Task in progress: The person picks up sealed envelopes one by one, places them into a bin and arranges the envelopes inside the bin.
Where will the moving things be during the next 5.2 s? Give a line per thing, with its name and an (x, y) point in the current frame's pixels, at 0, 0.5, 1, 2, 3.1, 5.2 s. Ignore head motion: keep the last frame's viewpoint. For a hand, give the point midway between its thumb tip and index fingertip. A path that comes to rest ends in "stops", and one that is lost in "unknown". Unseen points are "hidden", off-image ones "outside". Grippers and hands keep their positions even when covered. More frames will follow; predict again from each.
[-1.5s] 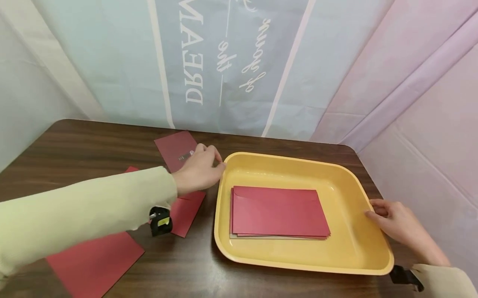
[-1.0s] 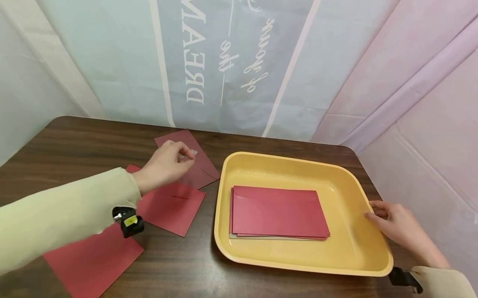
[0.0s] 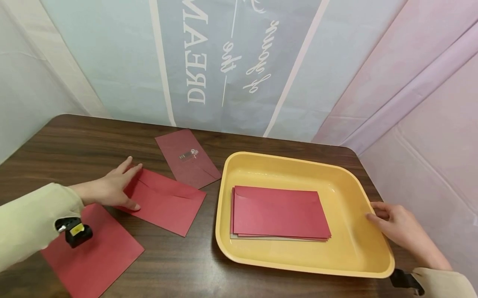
red envelope with long-side flap: (158, 199) (161, 198) (165, 199) (164, 198) (164, 196) (162, 161)
left hand: (140, 187) (142, 193) (147, 198) (136, 186) (131, 181) (122, 140)

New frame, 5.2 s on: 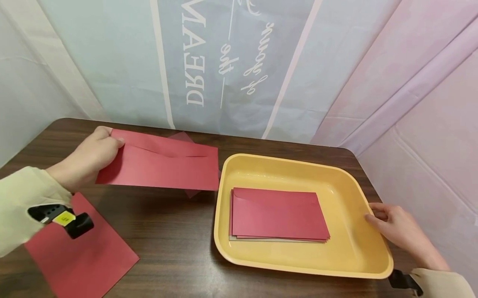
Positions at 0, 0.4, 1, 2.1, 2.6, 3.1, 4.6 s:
red envelope with long-side flap: (161, 161) (161, 151) (201, 175) (258, 198) (272, 204) (277, 208) (278, 214)
left hand: (122, 140) (122, 130) (168, 146) (229, 173) (243, 179) (249, 186) (249, 191)

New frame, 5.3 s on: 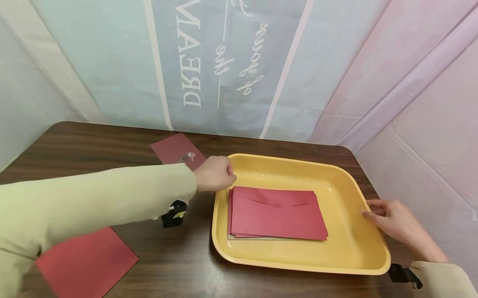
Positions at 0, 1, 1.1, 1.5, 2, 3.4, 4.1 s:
red envelope with short-side flap: (79, 252) (79, 252) (79, 252) (79, 252) (79, 252) (115, 223) (133, 206)
left hand: (234, 180) (153, 183) (145, 186) (105, 201) unknown

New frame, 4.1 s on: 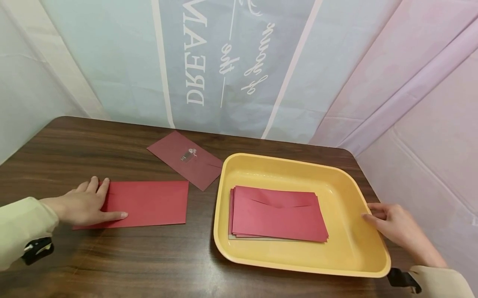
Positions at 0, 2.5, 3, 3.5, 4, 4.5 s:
red envelope with short-side flap: (135, 204) hidden hidden (134, 204) (142, 199) (140, 191)

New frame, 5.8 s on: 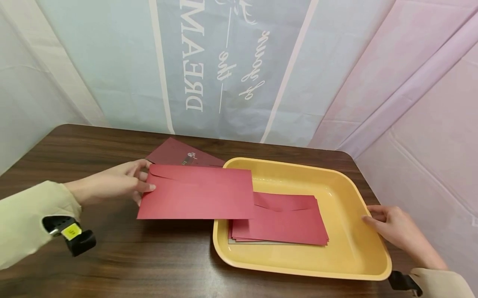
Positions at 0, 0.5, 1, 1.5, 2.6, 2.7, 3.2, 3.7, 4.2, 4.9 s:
red envelope with short-side flap: (198, 192) (224, 193) (249, 196) (276, 210) (279, 215) stops
left hand: (159, 181) (185, 182) (215, 183) (247, 190) (247, 199) (248, 199) (246, 199) (251, 192) (234, 156) (186, 151)

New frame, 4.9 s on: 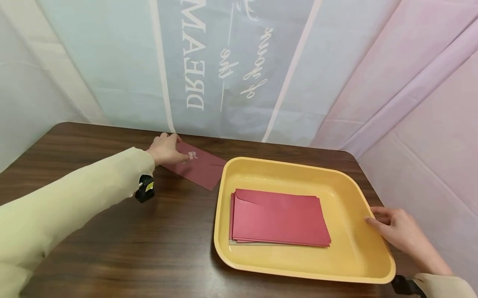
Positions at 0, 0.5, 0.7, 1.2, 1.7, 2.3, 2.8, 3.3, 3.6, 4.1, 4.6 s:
maroon envelope with flower print: (188, 161) (188, 161) (188, 161) (182, 165) (180, 167) (179, 167) (179, 167) (178, 166) stops
left hand: (186, 150) (186, 156) (181, 160) (173, 166) (171, 169) (157, 156) (155, 158) (156, 160) (152, 160) (146, 160) (140, 152)

